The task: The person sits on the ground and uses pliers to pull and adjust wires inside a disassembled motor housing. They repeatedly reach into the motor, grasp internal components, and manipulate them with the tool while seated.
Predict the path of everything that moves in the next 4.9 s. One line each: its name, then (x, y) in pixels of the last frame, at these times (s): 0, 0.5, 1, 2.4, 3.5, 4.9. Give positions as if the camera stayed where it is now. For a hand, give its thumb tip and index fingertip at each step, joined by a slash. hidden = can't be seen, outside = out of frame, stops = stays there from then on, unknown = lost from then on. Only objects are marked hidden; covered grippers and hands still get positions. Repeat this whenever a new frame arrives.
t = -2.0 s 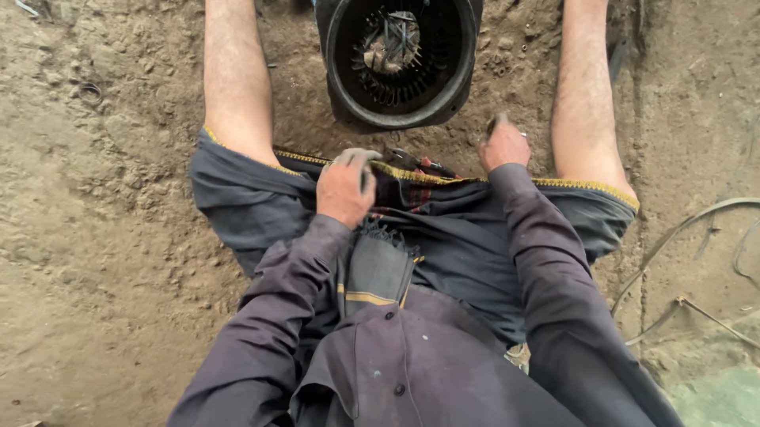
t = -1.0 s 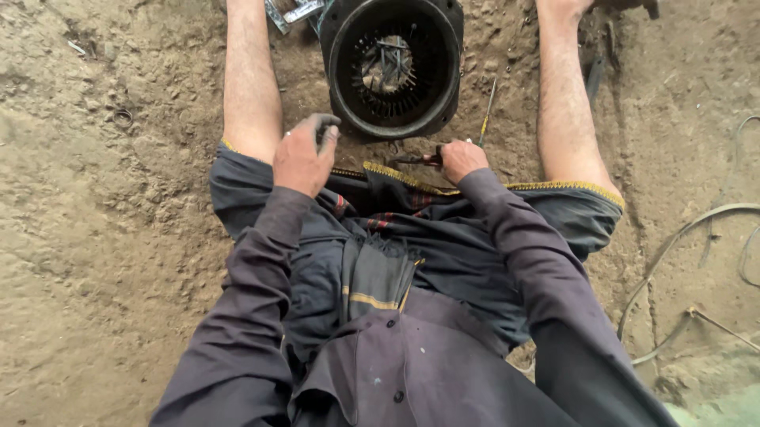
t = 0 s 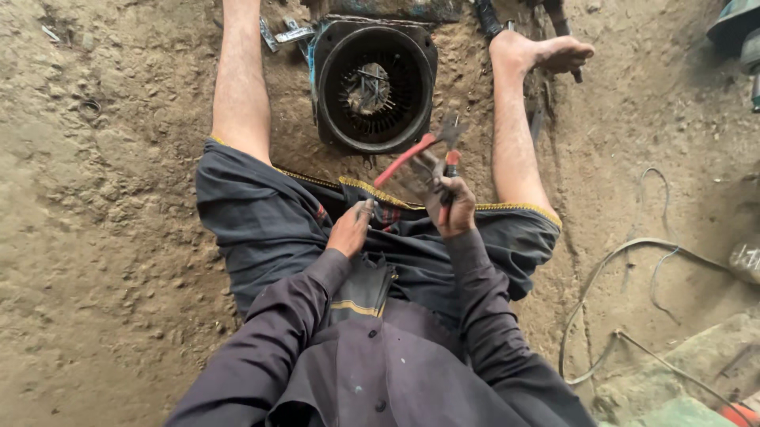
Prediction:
red-handled pliers: (441, 145) (434, 158) (390, 165) (379, 172) (378, 163) (385, 162)
left hand: (369, 199)/(370, 207) (369, 201)/(371, 215) (370, 204)/(371, 214) (362, 190)/(371, 194) (364, 181)/(373, 180) (380, 179)/(392, 187)
right hand: (446, 173)/(437, 164) (432, 176)/(420, 177) (386, 198)/(397, 175) (391, 186)/(398, 173) (388, 185)/(396, 169) (380, 204)/(398, 165)

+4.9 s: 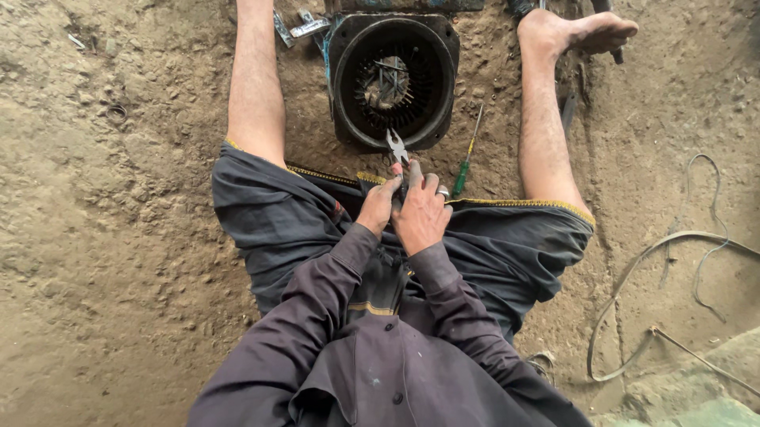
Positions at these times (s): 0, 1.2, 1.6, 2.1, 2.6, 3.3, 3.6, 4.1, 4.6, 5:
red-handled pliers: (403, 163) (413, 176) (396, 170) (398, 177) (396, 168) (391, 165) (392, 165) (405, 275) (413, 136) (437, 195)
left hand: (399, 175)/(412, 183) (402, 177)/(410, 179) (386, 176)/(387, 178) (404, 187)/(411, 184) (406, 175)/(403, 177) (391, 154)/(400, 155) (394, 159)/(403, 167) (366, 196)/(404, 210) (376, 144)/(373, 121) (380, 123)/(382, 117)
right hand: (399, 202)/(417, 161) (405, 201)/(422, 183) (411, 189)/(407, 179) (403, 203)/(410, 199) (407, 186)/(406, 187) (395, 180)/(388, 179) (404, 172)/(382, 189) (401, 309)/(395, 293) (415, 167)/(404, 170) (439, 223)/(422, 210)

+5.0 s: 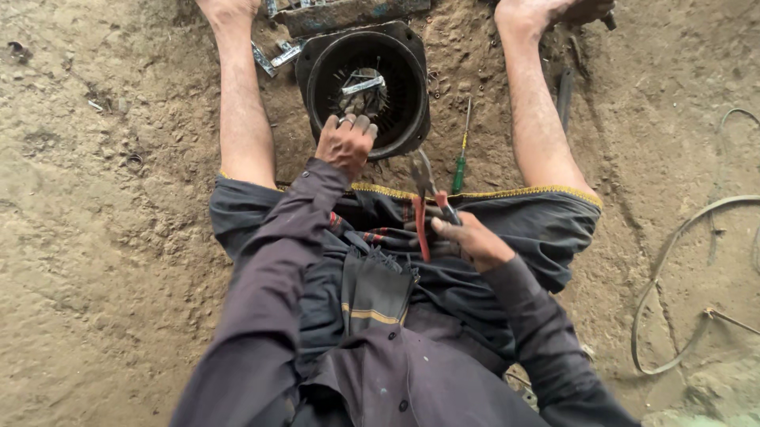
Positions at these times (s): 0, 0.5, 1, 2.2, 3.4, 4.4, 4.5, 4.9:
red-handled pliers: (429, 195) (393, 191) (374, 176) (390, 125) (371, 176) (374, 188) (376, 190) (388, 149)
left hand: (365, 133)/(366, 127) (347, 149)/(338, 131) (363, 191)/(367, 194) (364, 198)/(370, 195) (359, 200)/(359, 202) (345, 192)/(352, 194) (344, 192)/(351, 192) (350, 192)/(356, 194)
right hand: (433, 223)/(418, 211) (402, 212)/(385, 211) (378, 189)/(358, 201) (392, 138)/(379, 134) (374, 189)/(351, 198) (352, 195)/(364, 199) (361, 202)/(363, 207) (385, 161)/(382, 172)

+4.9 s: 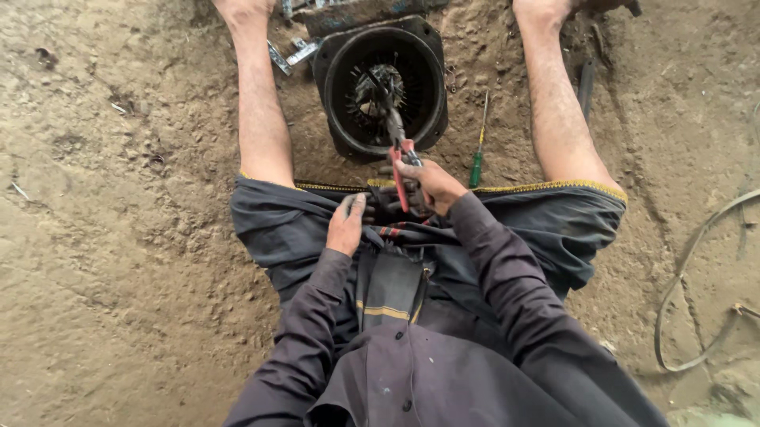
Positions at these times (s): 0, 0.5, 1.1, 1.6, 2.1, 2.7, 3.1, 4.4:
red-handled pliers: (400, 146) (405, 197) (382, 185) (376, 170) (382, 180) (400, 143) (384, 176) (370, 169)
left hand: (363, 190)/(368, 191) (372, 146)/(372, 106) (346, 121)/(335, 90) (337, 175)/(325, 159) (338, 180)/(329, 164) (363, 165)/(353, 149) (369, 173)/(364, 168) (326, 179)/(322, 178)
right hand: (398, 158)/(395, 169) (406, 212)/(397, 218) (390, 199)/(370, 195) (380, 175)/(361, 180) (369, 194)/(373, 183) (408, 167)/(396, 165) (397, 196)/(383, 187) (361, 182)/(356, 183)

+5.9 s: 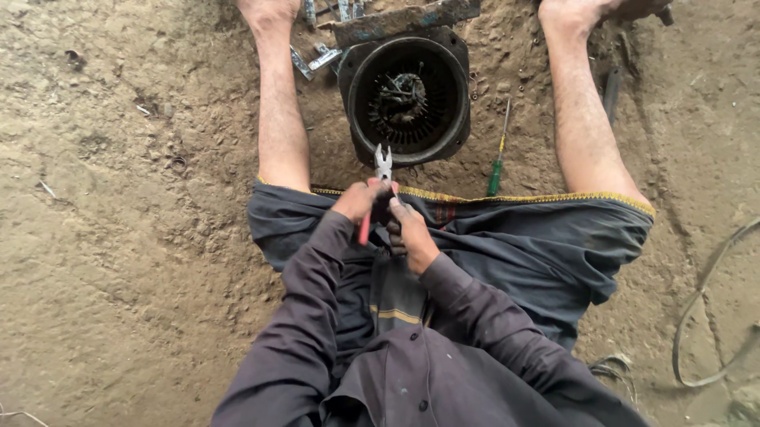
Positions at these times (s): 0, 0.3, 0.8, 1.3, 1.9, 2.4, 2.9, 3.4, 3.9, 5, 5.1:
red-handled pliers: (382, 183) (380, 176) (382, 174) (382, 174) (409, 185) (450, 166) (443, 202) (437, 208) (383, 182) (381, 172) (387, 183)
dark strip of slot insulation: hidden hidden hidden hidden (395, 137) (400, 125) (395, 75) hidden hidden hidden hidden
left hand: (393, 178)/(401, 188) (389, 164)/(401, 177) (391, 160)/(399, 178) (386, 161)/(400, 179) (386, 170)/(387, 167) (388, 138)/(382, 131) (378, 115)/(373, 90) (389, 122)/(384, 90) (347, 169)/(341, 157) (358, 180)/(353, 172) (358, 181)/(353, 171)
right hand: (390, 202)/(389, 210) (390, 195)/(384, 197) (372, 190)/(364, 204) (366, 185)/(364, 203) (405, 210)/(402, 215) (454, 196)/(439, 185) (445, 228)/(432, 210) (440, 232)/(424, 215) (389, 201)/(372, 200) (364, 183)/(362, 193) (363, 194)/(373, 188)

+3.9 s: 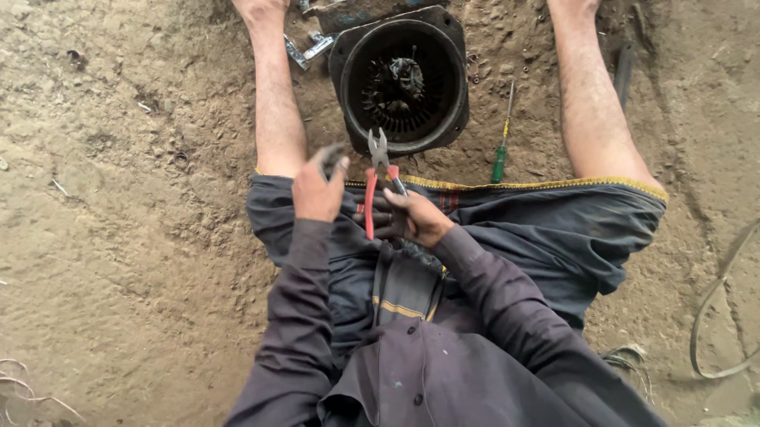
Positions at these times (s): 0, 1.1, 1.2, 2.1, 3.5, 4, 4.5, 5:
red-handled pliers: (381, 171) (379, 161) (386, 172) (424, 132) (401, 223) (426, 140) (410, 178) (383, 160)
left hand: (344, 159)/(338, 147) (356, 170)/(351, 162) (356, 170)/(350, 161) (365, 179)/(360, 170) (347, 185)/(351, 178) (374, 128)/(362, 118) (374, 122)/(367, 121) (334, 150)/(323, 136)
right hand: (388, 190)/(371, 189) (362, 173)/(361, 183) (362, 184)/(372, 178) (421, 155)/(409, 154) (407, 237)/(406, 221) (433, 164)/(429, 163) (415, 202)/(407, 197) (394, 173)/(374, 172)

